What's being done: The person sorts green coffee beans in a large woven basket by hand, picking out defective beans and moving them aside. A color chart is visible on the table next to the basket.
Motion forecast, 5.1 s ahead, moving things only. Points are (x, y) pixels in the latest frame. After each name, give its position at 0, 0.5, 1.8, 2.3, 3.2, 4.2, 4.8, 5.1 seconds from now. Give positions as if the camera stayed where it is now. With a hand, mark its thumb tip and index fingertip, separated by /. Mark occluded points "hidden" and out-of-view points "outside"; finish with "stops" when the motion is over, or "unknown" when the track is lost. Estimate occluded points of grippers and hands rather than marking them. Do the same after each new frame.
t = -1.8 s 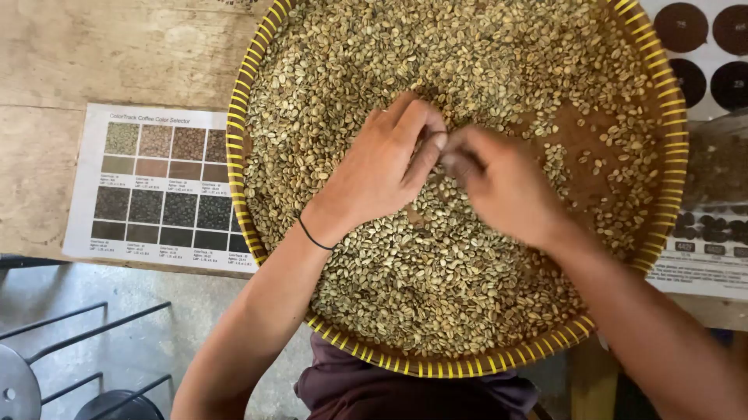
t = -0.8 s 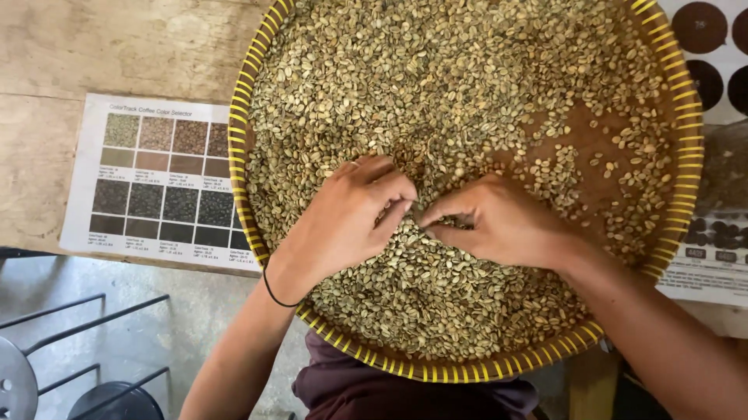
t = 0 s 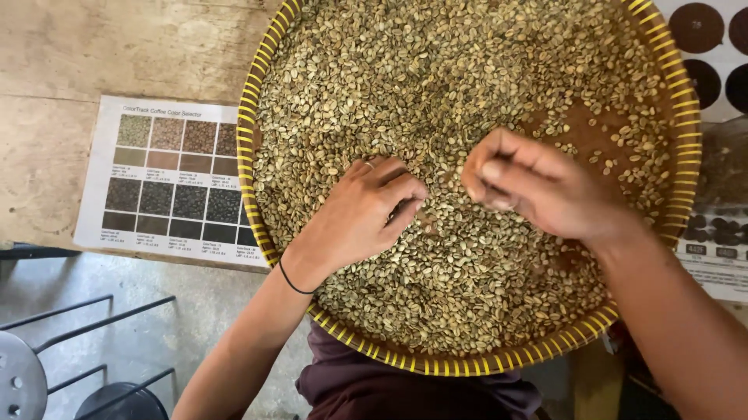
handful of defective coffee beans: hidden hidden (490, 196) (494, 202) (501, 210) hidden hidden hidden
left hand: (417, 204)/(420, 200) (432, 219)/(432, 211) (471, 203)/(472, 193) (441, 205)/(445, 203) (472, 170)/(486, 124) (509, 295)/(554, 269) (482, 324)/(515, 320) (492, 313)/(513, 312)
right hand: (492, 173)/(478, 177) (502, 157)/(489, 161) (474, 162)/(462, 202) (498, 144)/(487, 184) (495, 144)/(521, 178) (503, 147)/(520, 176) (528, 107)/(559, 151) (523, 110)/(556, 152)

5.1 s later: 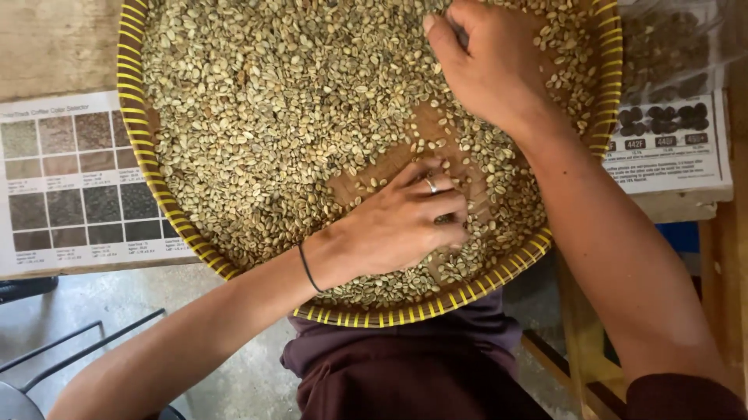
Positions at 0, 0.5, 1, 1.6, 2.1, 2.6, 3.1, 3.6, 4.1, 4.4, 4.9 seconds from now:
left hand: (442, 246)/(461, 239) (437, 156)/(458, 160) (395, 61)/(389, 56) (379, 56)/(378, 37) (373, 52)/(376, 41) (406, 104)/(397, 35) (386, 92)/(381, 25) (322, 42)/outside (308, 37)/outside (307, 42)/outside (321, 49)/outside
right hand: (428, 18)/(470, 58) (418, 31)/(448, 68) (407, 33)/(408, 60) (382, 42)/(377, 88) (407, 25)/(458, 75) outside outside outside (390, 133)/(353, 107) (435, 86)/(418, 75) outside

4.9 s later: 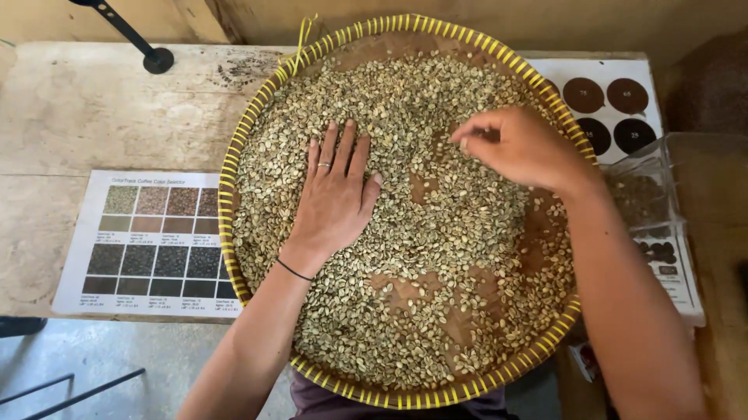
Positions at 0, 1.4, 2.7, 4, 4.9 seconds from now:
left hand: (380, 176)/(367, 140) (370, 174)/(386, 157) (413, 181)/(427, 170) (410, 176)/(414, 169) (421, 173)/(423, 171)
right hand: (480, 153)/(466, 152) (441, 177)/(419, 159) (445, 185)/(443, 171) (436, 192)/(435, 188) (430, 171)/(428, 164)

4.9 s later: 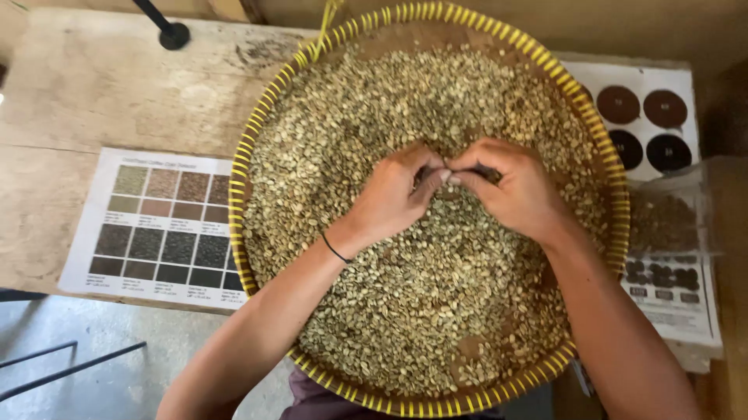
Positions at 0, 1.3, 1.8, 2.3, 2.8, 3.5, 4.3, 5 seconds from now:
left hand: (442, 179)/(444, 176) (483, 294)/(491, 212) (348, 160)/(362, 150) (377, 170)/(386, 168) (386, 181)/(389, 177) (405, 173)/(415, 174) (423, 218)/(427, 213) (403, 165)/(424, 183)
right hand: (452, 178)/(452, 172) (459, 167)/(463, 158) (463, 189)/(454, 182) (467, 173)/(462, 165) (459, 176)/(454, 168) (422, 183)/(416, 181) (450, 187)/(448, 182) (410, 207)/(395, 208)

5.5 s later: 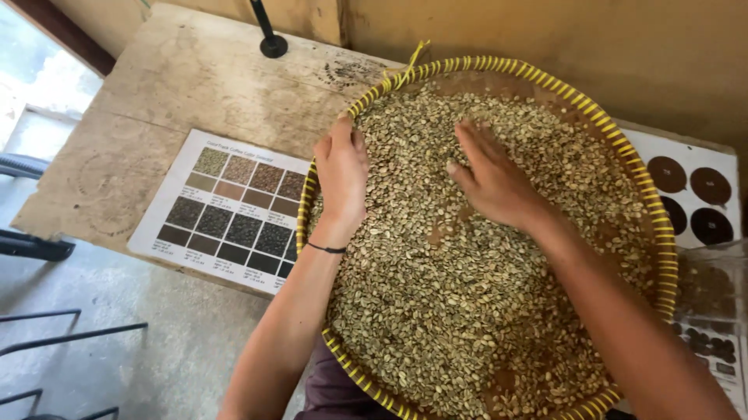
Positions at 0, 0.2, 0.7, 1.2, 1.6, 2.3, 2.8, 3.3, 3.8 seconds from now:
left hand: (346, 119)/(355, 152) (341, 123)/(354, 154) (365, 128)/(382, 155) (392, 176)/(399, 171) (391, 191)/(393, 186) (418, 150)/(432, 163) (403, 148)/(418, 157) (441, 187)/(443, 177) (447, 192)/(447, 184)
right hand: (449, 165)/(457, 124) (398, 174)/(400, 149) (422, 213)/(428, 171) (490, 213)/(482, 201) (491, 206)/(491, 199) (463, 210)/(456, 201) (455, 205)/(451, 193) (473, 211)/(471, 208) (492, 177)/(490, 164)

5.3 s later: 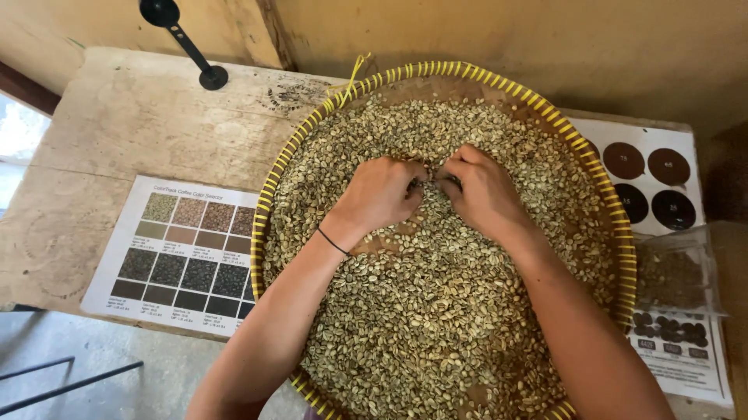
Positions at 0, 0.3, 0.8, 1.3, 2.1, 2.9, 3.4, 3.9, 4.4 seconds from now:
left hand: (417, 195)/(421, 181) (422, 198)/(422, 193) (426, 200)/(424, 205) (435, 211)/(435, 211) (439, 186)/(446, 196) (499, 250)/(489, 221) (483, 249)/(476, 195) (473, 239)/(458, 182) (444, 214)/(419, 154)
right hand: (445, 188)/(442, 182) (467, 179)/(462, 175) (473, 189)/(459, 186) (468, 209)/(457, 206) (470, 179)/(455, 197) (444, 208)/(431, 210) (602, 170)/(595, 232) outside/(724, 243) (589, 197)/(573, 193)

